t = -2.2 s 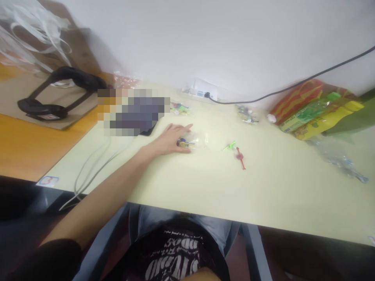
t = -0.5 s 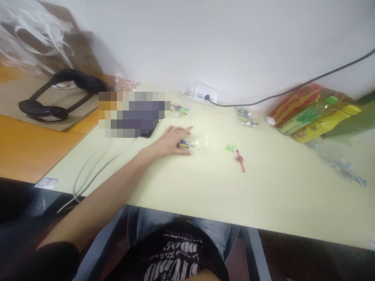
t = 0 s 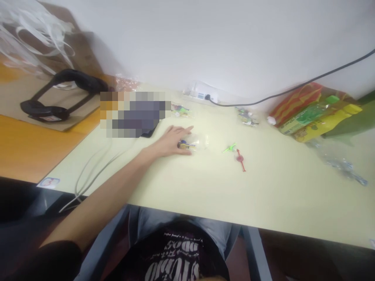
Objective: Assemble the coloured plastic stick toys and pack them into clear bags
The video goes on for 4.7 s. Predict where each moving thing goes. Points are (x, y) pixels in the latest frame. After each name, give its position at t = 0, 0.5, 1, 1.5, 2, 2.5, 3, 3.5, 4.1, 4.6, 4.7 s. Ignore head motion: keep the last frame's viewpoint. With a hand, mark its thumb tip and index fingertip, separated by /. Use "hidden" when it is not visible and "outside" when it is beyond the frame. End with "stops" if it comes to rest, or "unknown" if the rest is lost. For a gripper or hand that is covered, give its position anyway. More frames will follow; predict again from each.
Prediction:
red plastic stick toy: (240, 159) (240, 159) (239, 158) (240, 161) (235, 150) (208, 136) (205, 140) (191, 140) stops

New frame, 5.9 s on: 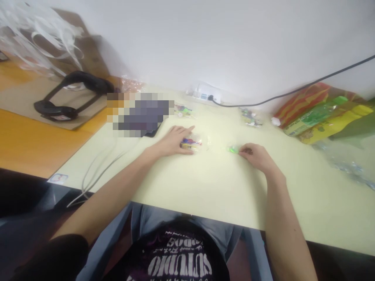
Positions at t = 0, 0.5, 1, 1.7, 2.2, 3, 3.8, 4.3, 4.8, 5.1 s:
right hand: (241, 153)/(240, 154) (240, 152)/(239, 155) (235, 148)/(235, 148) (238, 149)/(236, 150) (239, 154)/(240, 155) (239, 149)/(241, 151) (239, 151)/(238, 152) stops

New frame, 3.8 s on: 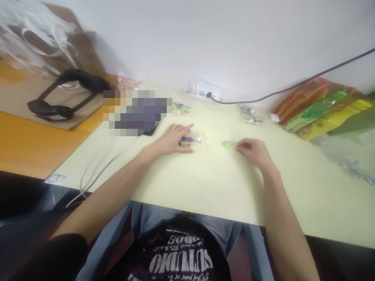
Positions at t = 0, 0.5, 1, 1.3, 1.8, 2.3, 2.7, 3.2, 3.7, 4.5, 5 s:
red plastic stick toy: (190, 140) (190, 140) (191, 139) (190, 140) (190, 140) (193, 143) (195, 143) (195, 144) (194, 143) (196, 145) (201, 150)
green plastic stick toy: (227, 145) (227, 145) (227, 145) (227, 145) (227, 141) (214, 144) (200, 141) (204, 139) (198, 137) hidden hidden
clear bag of coloured stick toys: (194, 141) (194, 142) (194, 142) (194, 142) (194, 142) (197, 145) (197, 146) (198, 146) (197, 146) (197, 146) (201, 150)
right hand: (238, 148)/(237, 149) (237, 148)/(236, 149) (238, 148)/(236, 149) (237, 148)/(237, 149) (239, 145)/(237, 146) (225, 150)/(226, 151) (210, 147)/(211, 150) (214, 144)/(216, 147) (204, 144)/(204, 145) unknown

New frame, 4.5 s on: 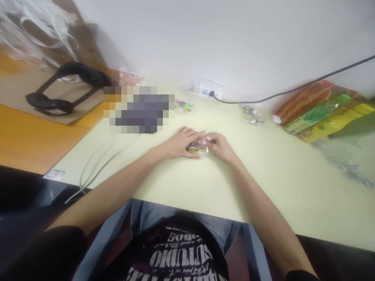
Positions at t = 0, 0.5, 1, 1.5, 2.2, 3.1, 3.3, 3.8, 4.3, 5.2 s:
green plastic stick toy: hidden hidden (188, 152) (193, 151) (193, 151) (196, 153) (197, 154) (196, 153) (194, 154) (191, 152)
clear bag of coloured stick toys: (199, 145) (203, 149) (199, 153) (202, 149) (203, 146) (203, 147) (204, 147) (204, 146) (202, 146) (200, 146)
left hand: (200, 159)/(207, 133) (206, 161)/(212, 131) (206, 143)/(200, 144) (206, 137)/(197, 137) (201, 133)/(193, 134) (201, 133)/(194, 134) (201, 133)/(193, 134) (200, 131)/(193, 133) (199, 130)/(193, 132) (197, 128)/(192, 130)

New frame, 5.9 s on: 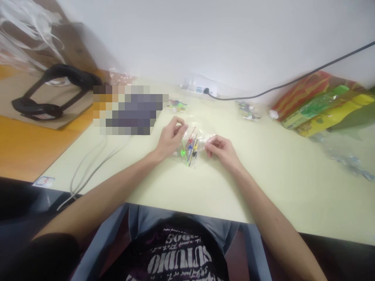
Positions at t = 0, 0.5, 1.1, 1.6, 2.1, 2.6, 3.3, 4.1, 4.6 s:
red plastic stick toy: (191, 141) (195, 145) (196, 145) (195, 145) (197, 144) (195, 147) (196, 149) (195, 154) (195, 144)
green plastic stick toy: (183, 152) (190, 159) (192, 159) (191, 159) (193, 160) (190, 161) (192, 163) (191, 166) (187, 148)
clear bag of coloured stick toys: (193, 145) (197, 149) (198, 149) (197, 151) (198, 151) (197, 152) (197, 156) (196, 160) (196, 146)
left hand: (188, 127)/(183, 129) (192, 133)/(187, 132) (192, 130)/(189, 129) (193, 130)/(190, 128) (192, 130)/(191, 129) (191, 127)/(193, 131) (197, 136)/(196, 133) (198, 143)/(196, 143) (185, 129)/(185, 127)
right hand: (205, 144)/(210, 147) (212, 138)/(216, 138) (216, 136)/(214, 134) (216, 137)/(212, 134) (218, 137)/(212, 137) (216, 140)/(211, 143) (208, 140)/(210, 139) (204, 146)/(205, 146) (209, 142)/(211, 141)

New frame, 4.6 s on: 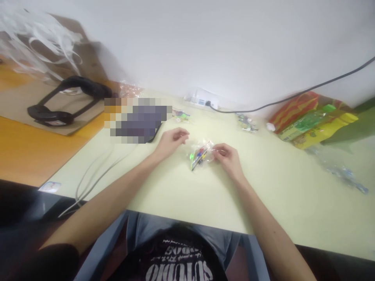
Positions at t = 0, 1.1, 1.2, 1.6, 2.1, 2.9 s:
red plastic stick toy: (200, 153) hidden hidden (188, 123) stops
green plastic stick toy: (192, 157) hidden hidden (181, 122) stops
clear bag of coloured stick toys: (200, 155) (186, 127) stops
clear bag of coloured stick toys: (248, 125) (249, 126) (248, 126) (225, 138) (198, 152) (202, 151)
left hand: (190, 138)/(189, 137) (184, 138)/(194, 131) (187, 140)/(197, 135) (202, 157)/(206, 139) (197, 163)/(203, 142) (195, 158)/(202, 142)
right hand: (212, 152)/(214, 151) (249, 140)/(248, 136) (248, 139)/(248, 135) (225, 156)/(223, 149) (218, 158)/(214, 157) (224, 154)/(221, 155)

